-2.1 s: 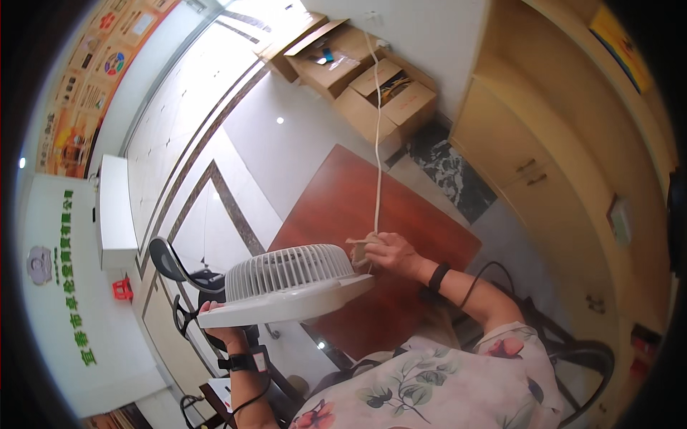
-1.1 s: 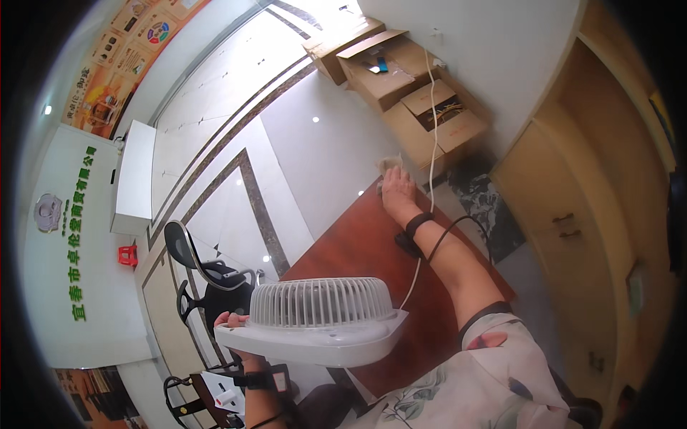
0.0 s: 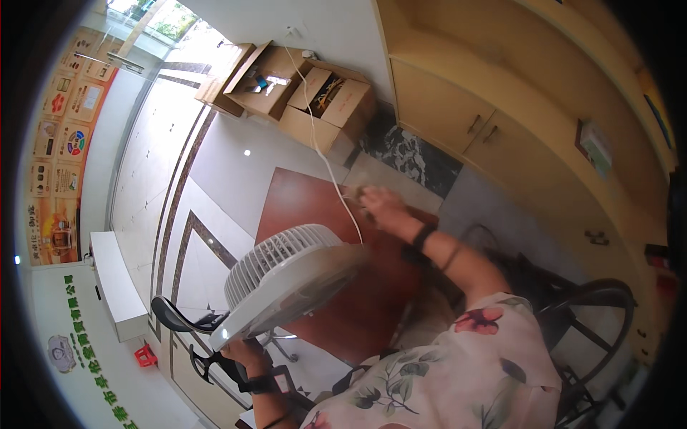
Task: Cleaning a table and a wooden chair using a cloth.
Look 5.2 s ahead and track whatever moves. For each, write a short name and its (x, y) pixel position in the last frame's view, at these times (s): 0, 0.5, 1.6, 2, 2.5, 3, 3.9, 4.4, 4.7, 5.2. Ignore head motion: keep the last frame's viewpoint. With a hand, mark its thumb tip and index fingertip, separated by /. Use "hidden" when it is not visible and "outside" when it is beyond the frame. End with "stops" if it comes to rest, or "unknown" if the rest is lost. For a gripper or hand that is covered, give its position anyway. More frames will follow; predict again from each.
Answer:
white box fan: (292, 281) (298, 255) (311, 232) (323, 202) (317, 214) (304, 241) stops
khaki cleaning cloth: (360, 199) (374, 307) (392, 213) (413, 168) (409, 232) (296, 399) (304, 383) (304, 383) (304, 383) (280, 379)
left hand: (233, 323)/(232, 321) (233, 316)/(226, 307) (356, 416)/(331, 418) (353, 414)/(334, 420) (369, 422)/(356, 427) (380, 423)/outside (382, 417)/outside unknown
right hand: (373, 211)/(365, 202) (390, 318)/(380, 316) (355, 223)/(354, 163) (372, 159)/(374, 146) (368, 233)/(386, 218) (288, 395)/(279, 394) (264, 381)/(263, 372) (266, 385)/(263, 379) (259, 389)/(251, 383) (277, 379)/(266, 381)

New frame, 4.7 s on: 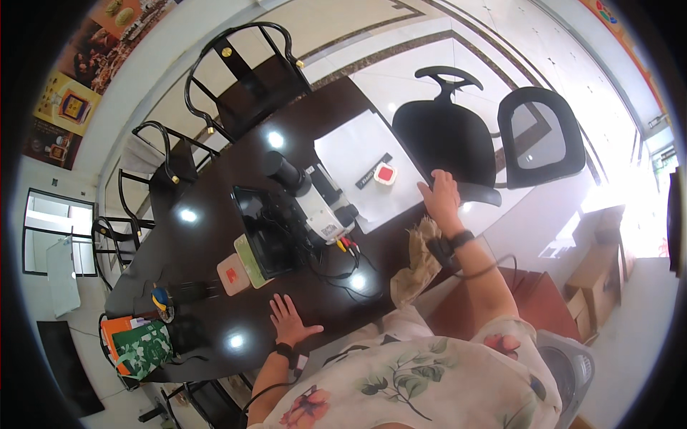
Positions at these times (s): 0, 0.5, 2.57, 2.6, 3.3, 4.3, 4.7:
khaki cleaning cloth: (416, 264) (426, 225) hidden hidden (299, 315) (320, 301) (319, 262)
right hand: (422, 186)/(434, 177) (435, 229)/(437, 211) (319, 312)/(314, 304) (327, 313)/(321, 304) (310, 337)/(302, 327) (326, 300)/(317, 290) (314, 264)/(310, 254)

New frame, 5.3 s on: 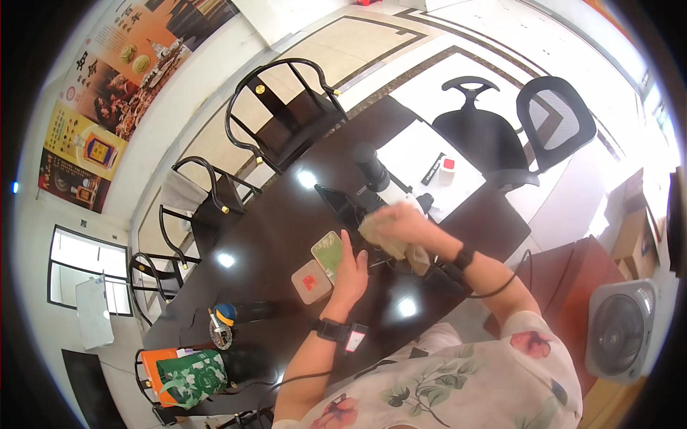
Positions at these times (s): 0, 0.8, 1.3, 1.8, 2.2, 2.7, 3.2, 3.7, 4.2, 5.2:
khaki cleaning cloth: (389, 236) (385, 165) (431, 286) (404, 215) (388, 203) (403, 306) (382, 308) (319, 342) (330, 339) (316, 346)
left hand: (361, 254)/(342, 232) (367, 249)/(343, 228) (345, 283)/(334, 270) (345, 354)/(323, 335) (350, 354)/(327, 333) (350, 357)/(336, 335) (304, 374)/(288, 357) (297, 375)/(289, 363) (341, 376)/(349, 373) (289, 375)/(289, 371)
right hand: (382, 228)/(374, 220) (387, 158)/(387, 158) (433, 284)/(426, 279) (415, 232)/(410, 222) (388, 196)/(388, 192) (414, 297)/(404, 293) (392, 312)/(394, 295) (332, 353)/(322, 339) (375, 337)/(358, 325) (367, 360)/(361, 354)

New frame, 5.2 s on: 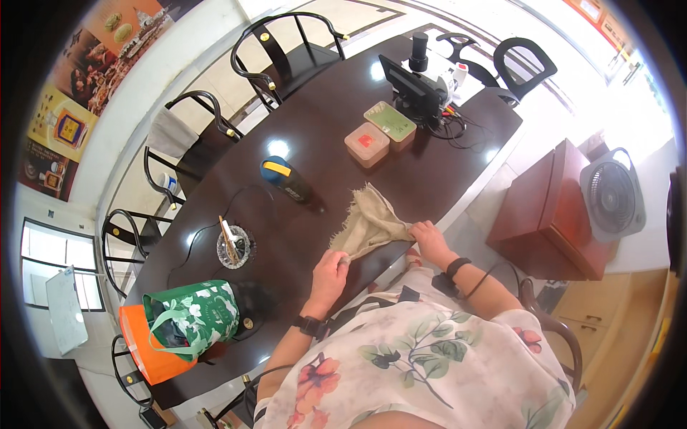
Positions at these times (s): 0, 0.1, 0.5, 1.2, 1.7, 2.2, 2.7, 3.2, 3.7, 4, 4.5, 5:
khaki cleaning cloth: (369, 223) (367, 223) (377, 217) (362, 238) (364, 234) (359, 235) (367, 204) (371, 232) (377, 236) (376, 241) (346, 256) (445, 178)
left hand: (345, 261)/(344, 255) (336, 258)/(337, 253) (330, 253)/(336, 244) (354, 239)/(358, 225) (347, 250)/(349, 240) (327, 234)/(327, 223) (324, 221)/(322, 209) (324, 212)/(324, 203) (346, 247)/(349, 241) (342, 274)/(340, 260) (326, 312)/(311, 283) (329, 321)/(309, 285)
right hand: (418, 241)/(411, 234) (417, 234)/(411, 229) (404, 201)/(397, 186) (371, 221)/(356, 195) (384, 210)/(377, 204) (400, 204)/(392, 201) (414, 193)/(403, 190) (397, 190)/(394, 192) (406, 226)/(400, 220) (404, 239)/(404, 218) (342, 281)/(330, 262) (447, 191)/(445, 175)

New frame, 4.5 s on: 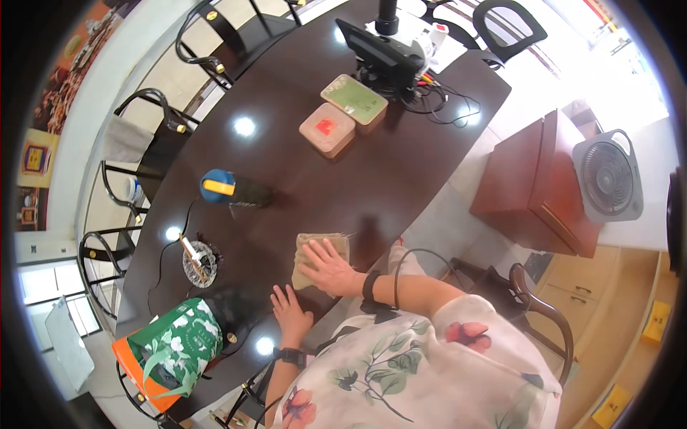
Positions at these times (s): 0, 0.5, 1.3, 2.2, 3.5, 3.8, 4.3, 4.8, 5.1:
khaki cleaning cloth: (318, 257) (424, 156) (316, 197) (378, 223) (250, 144) (241, 197) (302, 281) (273, 267) (323, 237)
dark water bottle with blue and yellow lid: (233, 190) (233, 190) (226, 195) (285, 162) (281, 155) stops
left hand: (306, 315)/(286, 287) (311, 324)/(284, 290) (254, 193)/(226, 193) (312, 171)/(283, 158) (277, 310)/(259, 317) (279, 311)/(260, 317) (275, 310)/(257, 317) (272, 310)/(257, 314) (270, 312)/(255, 315)
right hand: (317, 284)/(302, 267) (426, 172)/(424, 153) (319, 217)/(310, 195) (391, 238)/(371, 231) (246, 148)/(239, 136) (247, 203)/(233, 199) (314, 294)/(298, 293) (284, 278)/(268, 275) (337, 245)/(322, 235)

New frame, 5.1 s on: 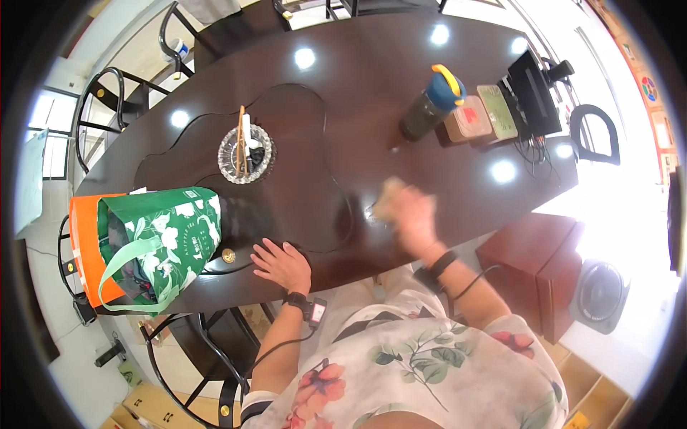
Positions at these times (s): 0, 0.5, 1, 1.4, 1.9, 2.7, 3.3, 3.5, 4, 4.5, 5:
khaki cleaning cloth: (393, 201) (347, 270) (532, 218) (373, 291) (356, 217) (309, 165) (263, 255) (357, 233) (279, 270) (243, 279) (255, 290)
left hand: (285, 245)/(263, 240) (275, 244)/(253, 240) (276, 240)/(254, 235) (281, 240)/(260, 234) (259, 265)/(236, 261) (236, 276)/(222, 278) (223, 275)/(212, 281) (225, 276)/(215, 285) (222, 271)/(209, 281) (215, 333)/(213, 327) (200, 307)/(178, 295)
right hand: (401, 216)/(393, 199) (351, 285)/(342, 276) (536, 209)/(535, 207) (381, 264)/(370, 269) (354, 247)/(341, 232) (316, 179)/(303, 163) (277, 260)/(259, 254) (371, 243)/(352, 232) (293, 285)/(271, 277) (248, 291)/(228, 281) (262, 303)/(249, 298)

